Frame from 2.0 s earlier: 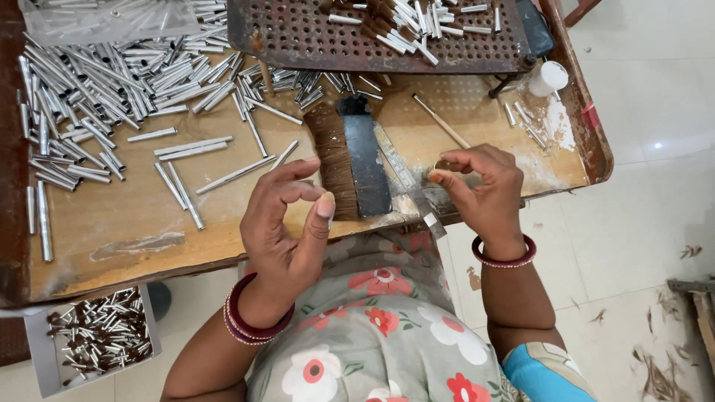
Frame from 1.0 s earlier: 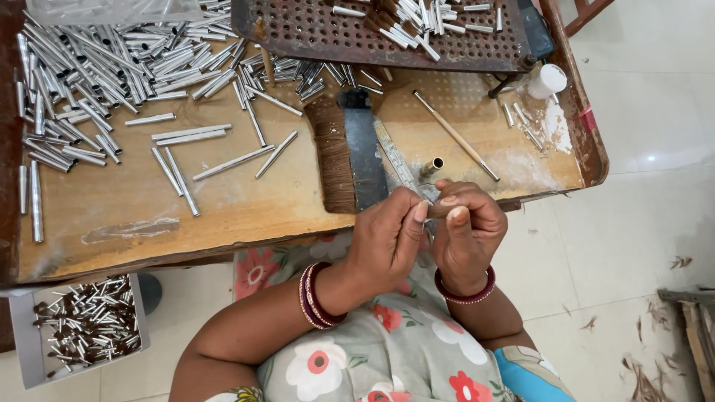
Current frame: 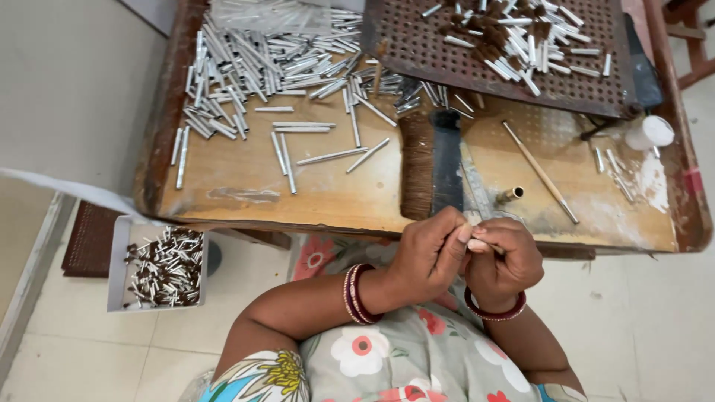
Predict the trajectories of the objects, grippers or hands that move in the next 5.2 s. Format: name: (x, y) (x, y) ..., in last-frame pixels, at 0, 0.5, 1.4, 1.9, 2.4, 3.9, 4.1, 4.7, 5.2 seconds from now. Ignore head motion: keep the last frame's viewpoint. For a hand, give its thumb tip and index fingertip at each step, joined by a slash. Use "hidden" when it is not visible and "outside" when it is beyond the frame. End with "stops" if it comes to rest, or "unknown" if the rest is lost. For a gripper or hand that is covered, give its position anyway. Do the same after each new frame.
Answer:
wooden stick with metal tip: (541, 172) (541, 172) (541, 172) (541, 172) (541, 172) (545, 154) (497, 227) (485, 218) (577, 161)
short silver ferrule: (274, 109) (338, 147) (483, 232) (480, 235) (473, 236) (420, 181) (408, 177) (422, 189) (481, 237)
tuft of brown bristles: (471, 232) (498, 230) (490, 243) (487, 242) (488, 242) hidden hidden hidden (463, 231)
left hand: (467, 230)/(463, 239) (264, 107)/(267, 98) (457, 241)/(471, 228) (451, 245)/(473, 227) (463, 243)/(469, 230) (414, 190)/(418, 185) (404, 183)/(409, 176) (422, 195)/(426, 192) (474, 245)/(474, 234)
right hand: (469, 233)/(477, 232) (503, 234)/(509, 228) (502, 242)/(497, 238) (478, 247)/(490, 234) (489, 273)/(513, 227) (553, 176)/(562, 175) (507, 230)/(519, 225) (509, 222)/(519, 214) (470, 252)/(482, 238)

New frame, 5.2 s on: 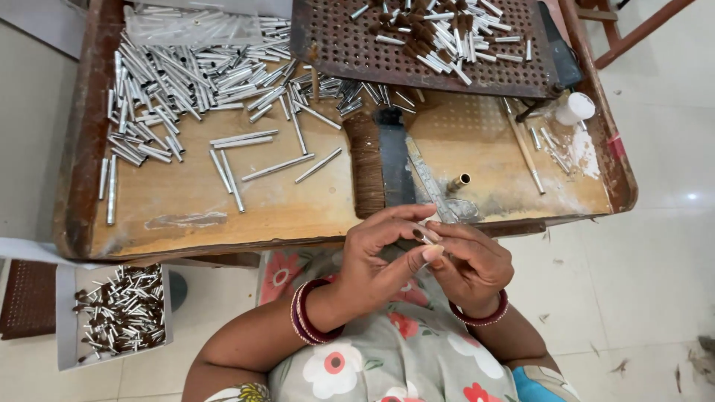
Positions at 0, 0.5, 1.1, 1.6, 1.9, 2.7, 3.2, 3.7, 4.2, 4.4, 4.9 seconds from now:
short silver ferrule: (430, 241) (429, 252) (440, 257) (471, 257) (466, 262) hidden hidden hidden hidden hidden hidden
tuft of brown bristles: (418, 233) (424, 237) (432, 240) (463, 242) (459, 247) hidden hidden hidden hidden hidden hidden
tuft of brown bristles: hidden hidden hidden hidden hidden hidden hidden hidden (404, 203) (405, 228) (428, 237)
left hand: (428, 248)/(427, 236) (405, 232)/(410, 235) (432, 253)/(429, 248) (427, 292)/(418, 271) (426, 288)/(417, 272) (352, 197)/(344, 170) (377, 218)/(349, 163) (353, 228)/(348, 199) (368, 225)/(367, 214) (382, 229)/(375, 212) (416, 230)/(413, 233)
right hand: (427, 253)/(438, 237) (431, 264)/(439, 249) (435, 277)/(445, 270) (477, 264)/(477, 255) (475, 267)/(471, 259) (470, 111)/(478, 91) (399, 216)/(407, 204) (371, 213)/(378, 212) (405, 207)/(412, 202) (418, 232)/(430, 223) (450, 232)/(454, 225)

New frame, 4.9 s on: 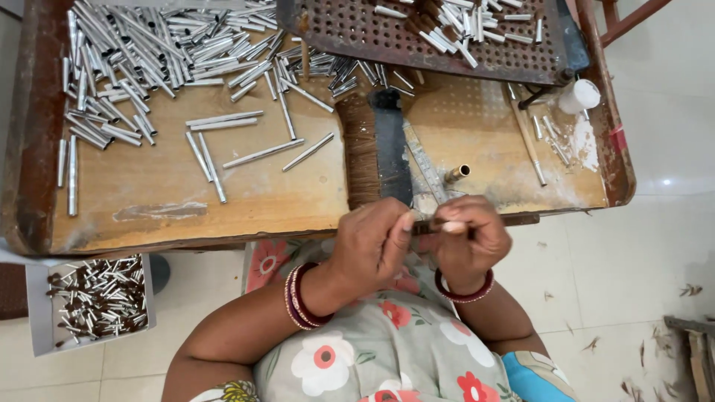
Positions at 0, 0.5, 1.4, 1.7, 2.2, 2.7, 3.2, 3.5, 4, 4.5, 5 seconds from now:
tuft of brown bristles: (425, 226) (469, 172) (468, 169) (465, 167) (467, 166) (467, 162) (472, 193) (467, 210) (451, 213) (487, 197) (449, 216)
left hand: (413, 219)/(410, 222) (448, 183)/(471, 121) (350, 171)/(336, 172) (343, 170)/(331, 180) (340, 171)/(331, 170) (346, 174)/(337, 173) (436, 196)/(430, 169) (457, 204)/(452, 213) (441, 210)/(434, 220) (243, 82)/(242, 77) (416, 213)/(435, 197)
right hand: (447, 220)/(451, 213) (477, 164)/(474, 164) (443, 173)/(458, 162) (444, 176)/(463, 166) (444, 175)/(462, 170) (459, 165)/(471, 151) (494, 188)/(489, 185) (487, 215)/(482, 206) (448, 212)/(455, 208) (509, 200)/(506, 191) (476, 216)/(473, 207)

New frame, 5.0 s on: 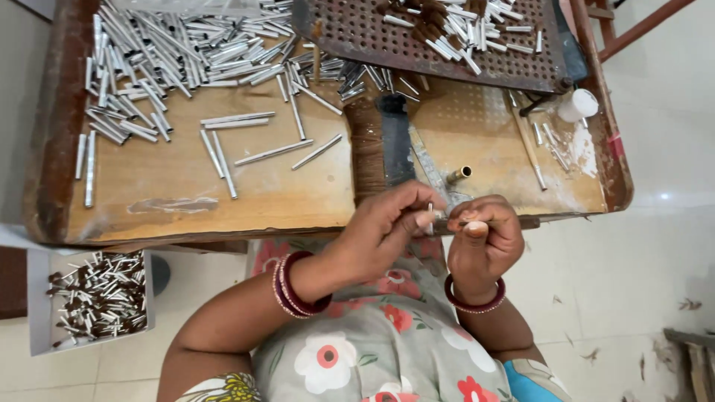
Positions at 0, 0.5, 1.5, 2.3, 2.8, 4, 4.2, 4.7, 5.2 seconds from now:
wooden stick with metal tip: (527, 143) (527, 143) (527, 143) (527, 143) (493, 176) (500, 144) stops
short silver ferrule: (430, 218) (441, 226) (430, 230) (414, 216) (373, 173) (442, 239) (438, 244) (432, 248) (442, 251)
tuft of brown bristles: (449, 224) (457, 229) (451, 231) (428, 228) hidden (430, 228) stops
left hand: (417, 220)/(436, 205) (421, 230)/(435, 213) (420, 231)/(421, 221) (414, 222)/(415, 212) (370, 180)/(375, 172) (433, 240)/(440, 225) (421, 229)/(428, 221) (416, 220)/(417, 229) (433, 247)/(429, 241)
right hand: (476, 224)/(473, 216) (479, 228)/(468, 223) (454, 245)/(467, 221) (456, 208)/(462, 196) (498, 190)/(507, 191) (435, 246)/(443, 228) (432, 249)/(437, 230) (431, 258)/(436, 242) (429, 269)/(438, 257)

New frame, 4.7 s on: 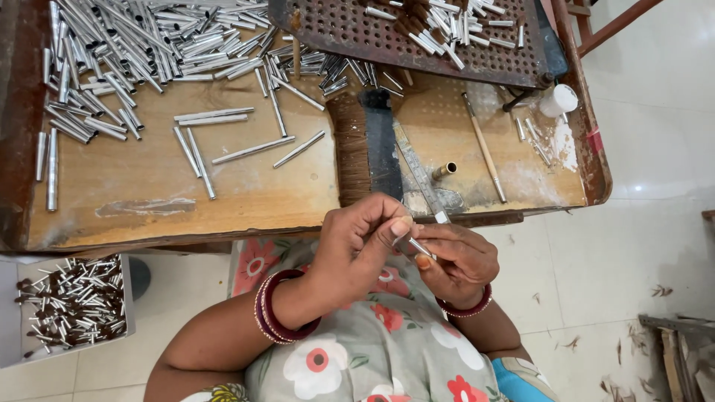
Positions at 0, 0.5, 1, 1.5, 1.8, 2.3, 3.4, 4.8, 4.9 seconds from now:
small brass cylinder: (445, 172) (445, 172) (445, 172) (445, 172) (445, 172) (477, 151) (450, 176) stops
short silver ferrule: (420, 247) (429, 249) (455, 246) (459, 235) (506, 75) (505, 64) stops
tuft of brown bristles: (420, 226) (421, 225) (447, 231) (449, 222) (499, 49) (510, 45) stops
tuft of brown bristles: hidden hidden hidden hidden hidden hidden hidden (362, 193) (388, 183)
long thin silver tube: (298, 150) (298, 150) (298, 150) (298, 150) (298, 150) (298, 150) (298, 134) stops
left hand: (404, 219)/(405, 228) (421, 245)/(417, 239) (415, 278)/(407, 258) (421, 281)/(404, 259) (349, 179)/(350, 167) (329, 165)/(324, 154) (361, 225)/(358, 124) (354, 205)/(350, 194) (351, 209)/(349, 195)
right hand: (419, 256)/(424, 240) (417, 267)/(426, 255) (463, 250)/(462, 242) (468, 238)/(468, 233) (510, 120)/(515, 106) (468, 150)/(470, 134) (424, 203)/(437, 187) (370, 190)/(374, 184) (393, 187)/(398, 181)

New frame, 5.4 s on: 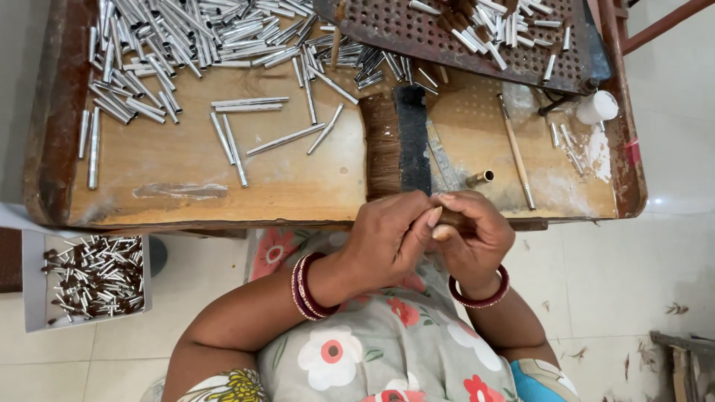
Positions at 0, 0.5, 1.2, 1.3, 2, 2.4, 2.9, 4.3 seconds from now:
tuft of brown bristles: (442, 213) (484, 169) (485, 167) (485, 167) (488, 170) (484, 170) (482, 165) (463, 209)
left hand: (438, 216)/(429, 222) (466, 184)/(474, 121) (464, 181)/(485, 119) (451, 173)/(456, 114) (357, 153)/(347, 148) (360, 157)/(345, 148) (361, 159)/(347, 151) (445, 204)/(439, 212)
right hand: (440, 224)/(447, 208) (500, 164)/(496, 163) (459, 209)/(493, 151) (464, 204)/(508, 151) (462, 174)/(483, 168) (458, 175)/(478, 173) (480, 160)/(489, 160) (465, 238)/(495, 189)

